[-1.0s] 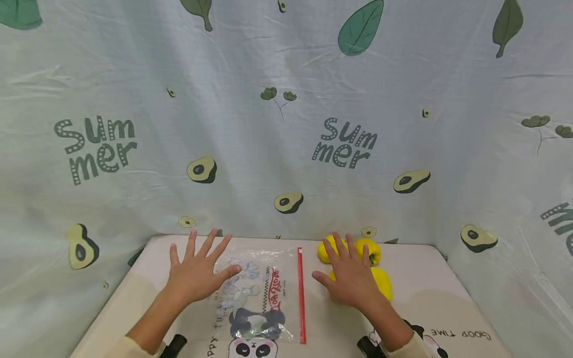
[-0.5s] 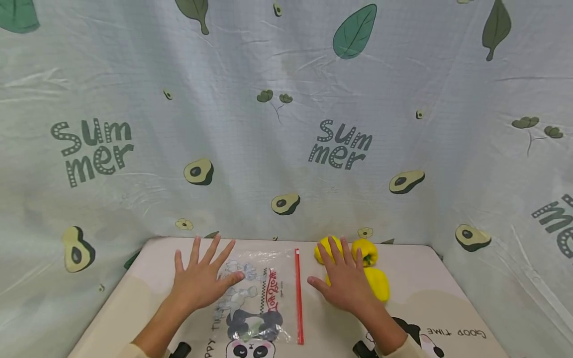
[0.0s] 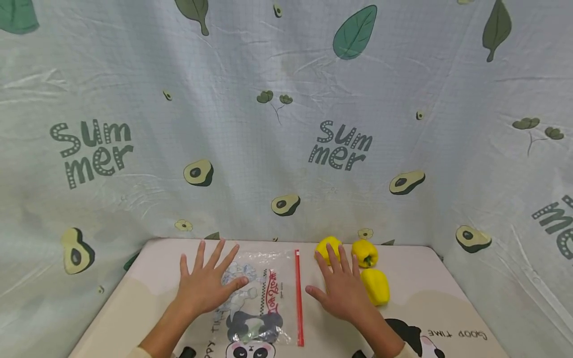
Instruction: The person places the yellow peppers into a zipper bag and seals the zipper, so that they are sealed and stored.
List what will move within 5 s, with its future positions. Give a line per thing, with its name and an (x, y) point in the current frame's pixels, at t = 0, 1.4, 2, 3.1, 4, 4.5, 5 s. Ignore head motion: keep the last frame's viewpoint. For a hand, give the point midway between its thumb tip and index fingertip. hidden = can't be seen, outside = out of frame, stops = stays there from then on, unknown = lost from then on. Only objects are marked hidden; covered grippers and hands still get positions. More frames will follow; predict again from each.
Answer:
left hand: (238, 262) (249, 277) (254, 282) (259, 301) (257, 300) (256, 302) (273, 300)

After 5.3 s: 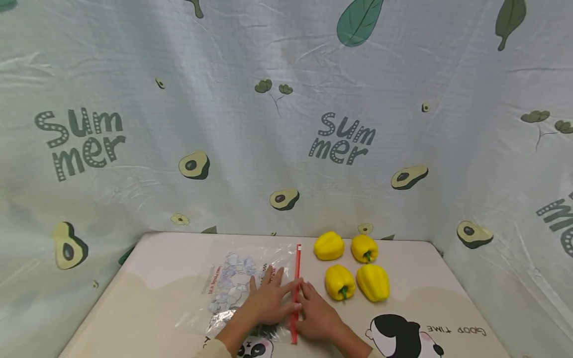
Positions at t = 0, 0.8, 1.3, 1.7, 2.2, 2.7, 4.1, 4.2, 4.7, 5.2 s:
yellow bell pepper: (339, 282) (339, 282) (339, 282) (339, 282) (339, 282) (337, 278) (335, 283) (333, 284) (325, 287) (317, 289)
left hand: (297, 291) (272, 290) (262, 294) (262, 303) stops
right hand: (287, 308) (286, 306) (285, 302) (286, 303) (298, 283) (327, 272) (334, 282) (331, 282) (324, 284) (315, 287)

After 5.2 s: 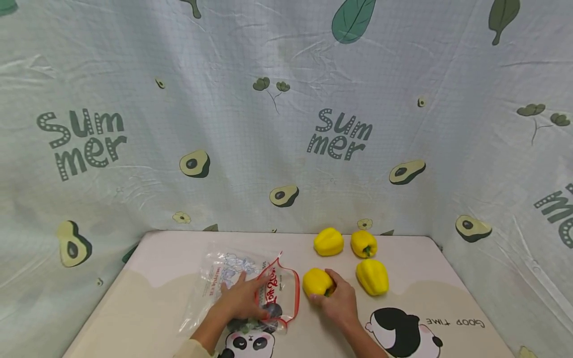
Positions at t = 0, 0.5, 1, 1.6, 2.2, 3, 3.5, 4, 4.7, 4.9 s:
yellow bell pepper: (317, 283) (308, 284) (301, 285) (293, 282) (287, 278) (285, 275) (282, 274) (279, 272) (275, 267) (273, 265)
left hand: (266, 296) (267, 295) (268, 295) (269, 293) (270, 291) (268, 291) (268, 288) (267, 287) stops
right hand: (315, 281) (305, 283) (298, 283) (288, 281) (283, 277) (283, 274) (280, 274) (280, 274) (275, 267) (272, 266)

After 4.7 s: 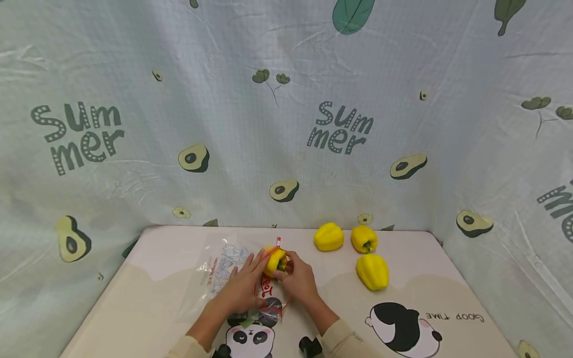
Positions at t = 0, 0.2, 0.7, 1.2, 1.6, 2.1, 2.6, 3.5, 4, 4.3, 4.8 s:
yellow bell pepper: (275, 262) (273, 260) (271, 257) (269, 253) (264, 251) (262, 249) stops
right hand: (275, 262) (272, 261) (275, 259) (275, 257) (274, 256) (272, 254) (285, 259) (327, 255) (357, 253) (371, 259) (372, 270)

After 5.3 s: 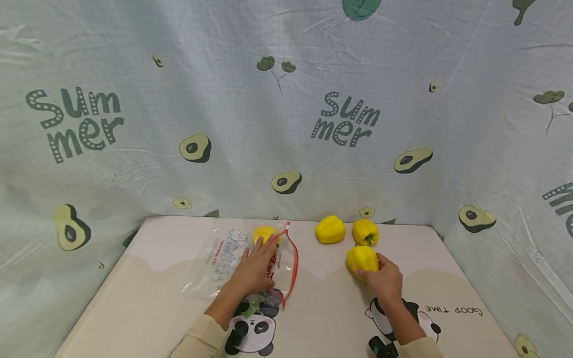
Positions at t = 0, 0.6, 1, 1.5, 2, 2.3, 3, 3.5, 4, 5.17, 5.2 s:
yellow bell pepper: (363, 263) (344, 263) (336, 264) (324, 262) (308, 261) (299, 261) (287, 255) (286, 253) (285, 249) (271, 241) (270, 241)
right hand: (365, 262) (347, 263) (338, 262) (326, 261) (310, 260) (299, 260) (285, 256) (285, 256) (286, 252) (280, 245) (280, 245)

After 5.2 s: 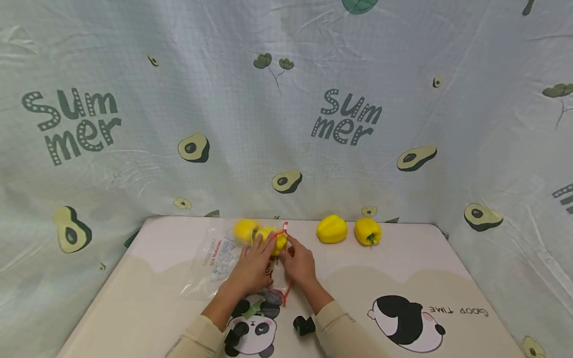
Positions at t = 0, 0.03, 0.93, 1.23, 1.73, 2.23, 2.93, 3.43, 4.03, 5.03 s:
yellow bell pepper: (271, 241) (271, 241) (262, 236) (256, 236) stops
yellow bell pepper: (331, 229) (331, 229) (331, 229) (331, 229) (331, 229) (330, 229) (331, 226) (330, 229) (324, 237) (304, 253)
right hand: (281, 245) (281, 245) (276, 252) (274, 254) (296, 241) (330, 228) (330, 229) (328, 232) (322, 239) (300, 254)

